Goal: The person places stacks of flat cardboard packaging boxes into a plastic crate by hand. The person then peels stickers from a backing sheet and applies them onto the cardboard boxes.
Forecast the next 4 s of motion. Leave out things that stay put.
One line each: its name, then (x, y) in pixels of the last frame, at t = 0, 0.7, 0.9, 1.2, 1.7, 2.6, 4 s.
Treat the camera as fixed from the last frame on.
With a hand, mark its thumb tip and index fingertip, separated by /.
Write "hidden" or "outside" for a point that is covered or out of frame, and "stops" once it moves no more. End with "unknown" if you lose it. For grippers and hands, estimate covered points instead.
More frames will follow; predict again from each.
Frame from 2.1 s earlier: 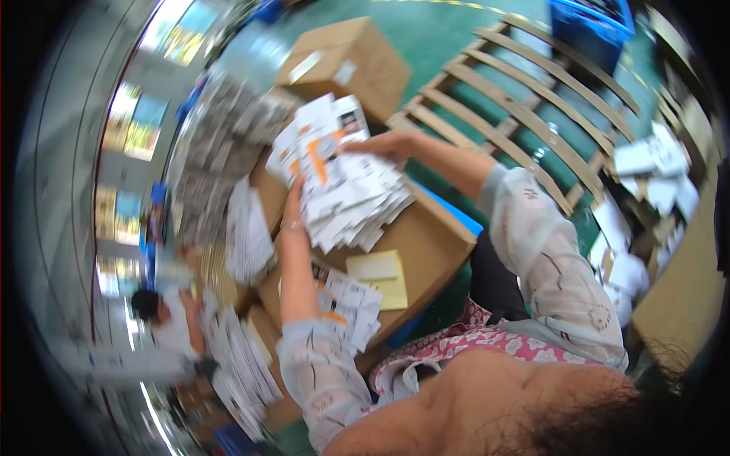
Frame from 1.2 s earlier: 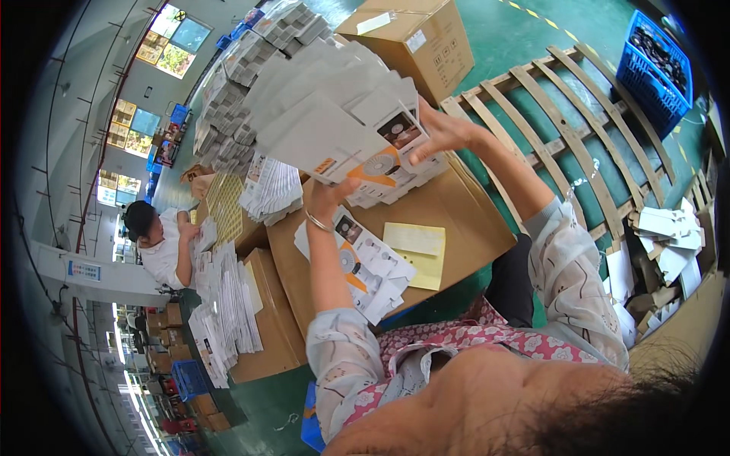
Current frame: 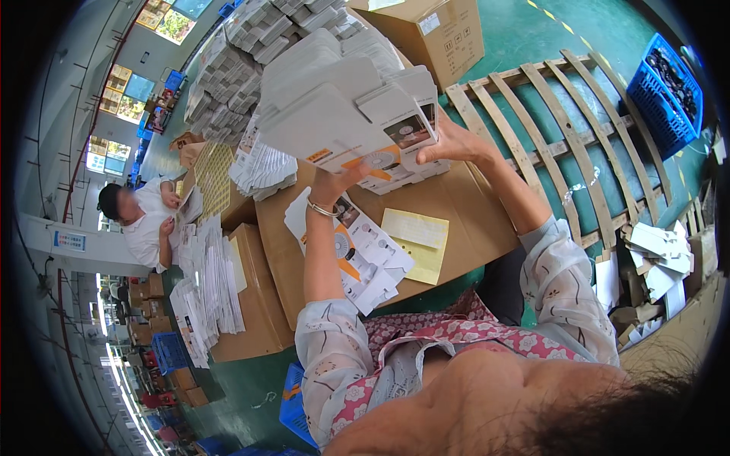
thick stack of flat white packaging boxes: (354, 112) (340, 117) (356, 108) (353, 112) (352, 115) (276, 346) (338, 407)
left hand: (368, 169)/(357, 144) (364, 157)/(354, 130) (365, 156)/(356, 129) (365, 165)/(356, 138) (376, 164)/(362, 137) (272, 366)/(270, 342) (338, 420)/(345, 416)
right hand: (419, 165)/(406, 83) (321, 144)/(293, 61) (504, 32)/outside (429, 56)/(400, 47) (441, 148)/(417, 87) (302, 359)/(277, 308) (331, 413)/(327, 399)

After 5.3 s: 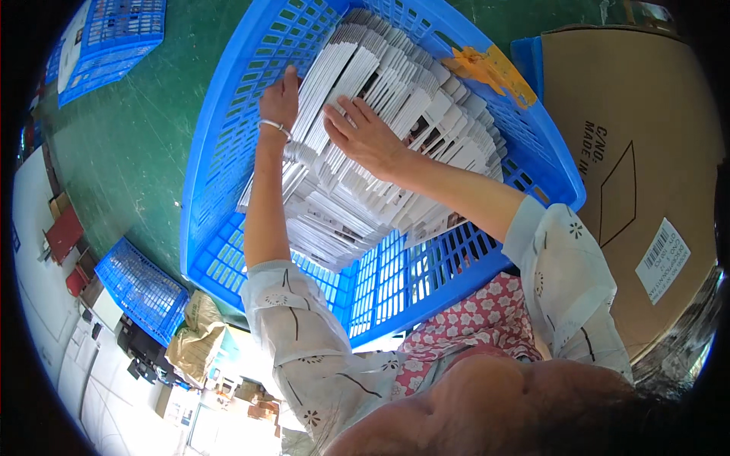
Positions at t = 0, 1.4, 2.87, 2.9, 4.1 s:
thick stack of flat white packaging boxes: (325, 97) (305, 118) (321, 114) stops
left hand: (293, 69)/(298, 80) (300, 148)/(284, 156) (427, 232)/(421, 219) (426, 233)/(419, 221) (441, 248)/(416, 239)
right hand: (349, 140)/(331, 119) (364, 135)/(319, 77) (470, 220)/(469, 209) (473, 220)/(471, 211) (486, 214)/(485, 210)

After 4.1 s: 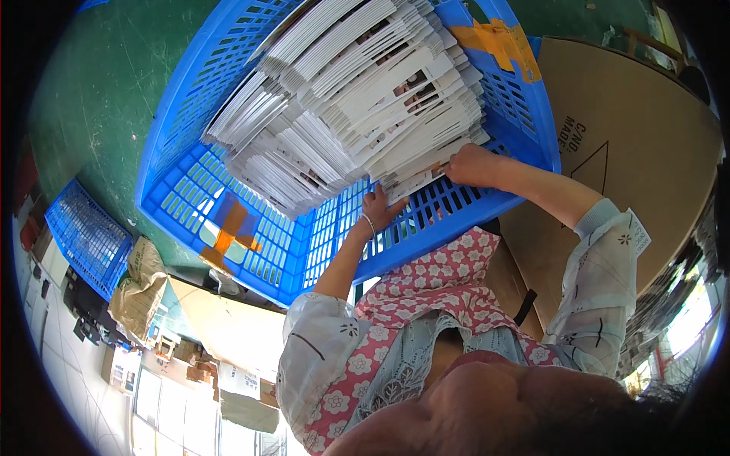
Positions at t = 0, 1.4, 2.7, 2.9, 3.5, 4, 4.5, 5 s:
thin bunch of flat packaging boxes: (415, 182) (312, 41) (303, 26) (306, 18) stops
left hand: (406, 202)/(380, 190) (328, 68)/(293, 52) (244, 69)/(247, 56) (267, 114)/(273, 96) (326, 107)/(343, 90) (364, 143)/(392, 138) (355, 132)/(371, 143) (320, 89)/(341, 85)
right hand: (460, 174)/(459, 170) (372, 37)/(353, 18) (509, 117)/(525, 89) (527, 142)/(564, 110) (506, 144)/(558, 114) (514, 143)/(560, 115) (508, 135)/(554, 106) (518, 144)/(560, 117)

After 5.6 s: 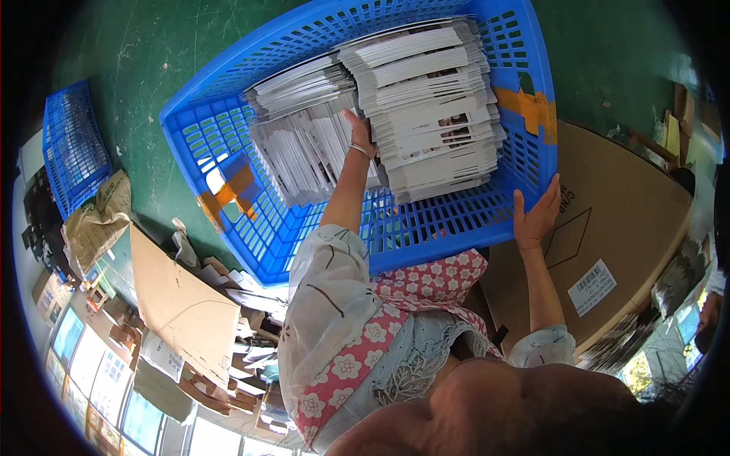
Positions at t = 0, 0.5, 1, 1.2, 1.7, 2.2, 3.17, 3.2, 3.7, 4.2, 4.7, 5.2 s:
flat fan packaging box: hidden hidden hidden hidden hidden hidden (498, 414) (498, 414) (498, 414) (498, 414) (492, 405) (495, 397)
left hand: (339, 105)/(381, 108) (334, 86)/(345, 89) (337, 67)/(342, 65) (346, 81)/(348, 87) (387, 258)/(375, 232) (385, 237)/(377, 213) (494, 423)/(520, 451) (497, 425)/(521, 451) (495, 264)/(514, 262) (514, 305)/(514, 295) (466, 369)/(491, 377) (471, 366)/(487, 373)
right hand: (517, 190)/(558, 176) (520, 190)/(557, 176) (518, 188)/(557, 174) (519, 188)/(555, 174) (519, 172)/(550, 159) (480, 320)/(461, 303) (531, 442)/(524, 455) (529, 442)/(524, 455) (487, 441)/(504, 417) (465, 397)/(466, 394) (465, 382)/(466, 387) (470, 390)/(470, 394)

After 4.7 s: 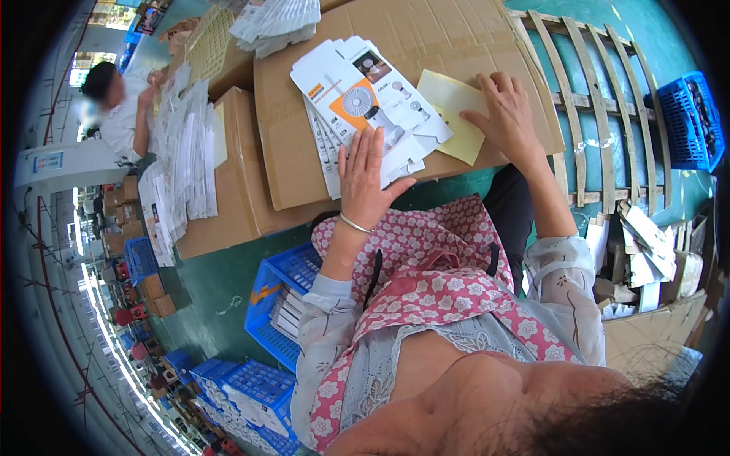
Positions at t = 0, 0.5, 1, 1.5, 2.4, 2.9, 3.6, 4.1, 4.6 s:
yellow sticker backing sheet: (454, 114) (440, 112) (446, 112) (446, 112) (477, 96) (411, 225) (386, 234) stops
flat fan packaging box: (368, 107) (359, 119) (362, 123) (475, 19) (455, 54) stops
flat fan packaging box: hidden hidden (327, 127) (351, 122) (349, 128) (323, 157) stops
small pile of flat fan packaging boxes: (340, 135) (328, 142) (324, 146) (356, 130) (360, 125) (350, 141) stops
left hand: (412, 182)/(378, 130) (390, 197)/(372, 161) (397, 196)/(337, 151) (390, 192)/(358, 158) (364, 191)/(314, 158) (370, 219)/(373, 209) (365, 232)/(363, 220) (364, 237)/(360, 226) (367, 231)/(364, 220)
right hand: (468, 104)/(481, 77) (449, 110)/(463, 87) (423, 127)/(427, 114) (513, 5)/(506, 9) (510, 75)/(508, 76) (425, 188)/(427, 184) (369, 232)/(368, 222) (366, 236)/(364, 228) (374, 228)/(371, 221)

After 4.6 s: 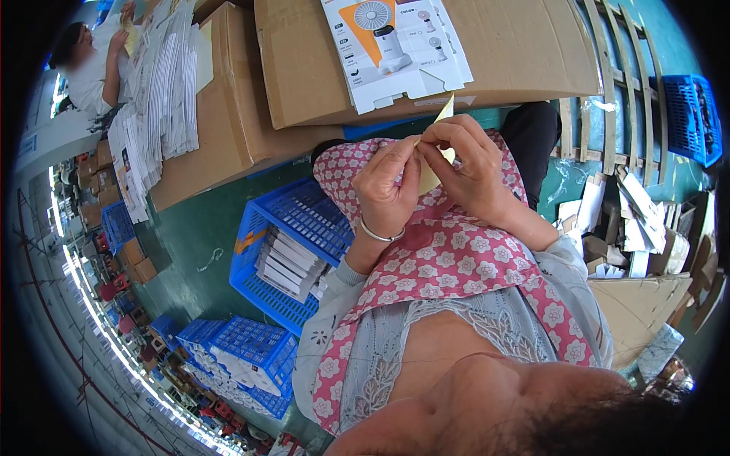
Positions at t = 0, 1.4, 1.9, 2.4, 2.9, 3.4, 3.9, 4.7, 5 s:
yellow sticker backing sheet: (437, 150) (443, 127) (443, 127) (445, 127) (445, 131) (471, 157) (418, 157) (416, 145) (432, 171)
flat fan packaging box: (389, 33) (386, 32) (387, 32) (390, 33) (394, 28) (374, 36) outside outside outside
left hand: (414, 151)/(415, 135) (425, 132)/(423, 127) (423, 134)/(422, 133) (424, 134)/(424, 130) (428, 129)/(426, 127) (454, 142)/(455, 136) (374, 135)/(384, 129) (366, 141)/(331, 117) (420, 166)/(410, 126)
right hand: (425, 147)/(429, 136) (448, 65)/(449, 65) (449, 65)/(449, 63) (448, 60)/(448, 53) (442, 60)/(456, 49) (450, 84)/(478, 52) outside (441, 128)/(438, 107) (435, 152)/(430, 128)

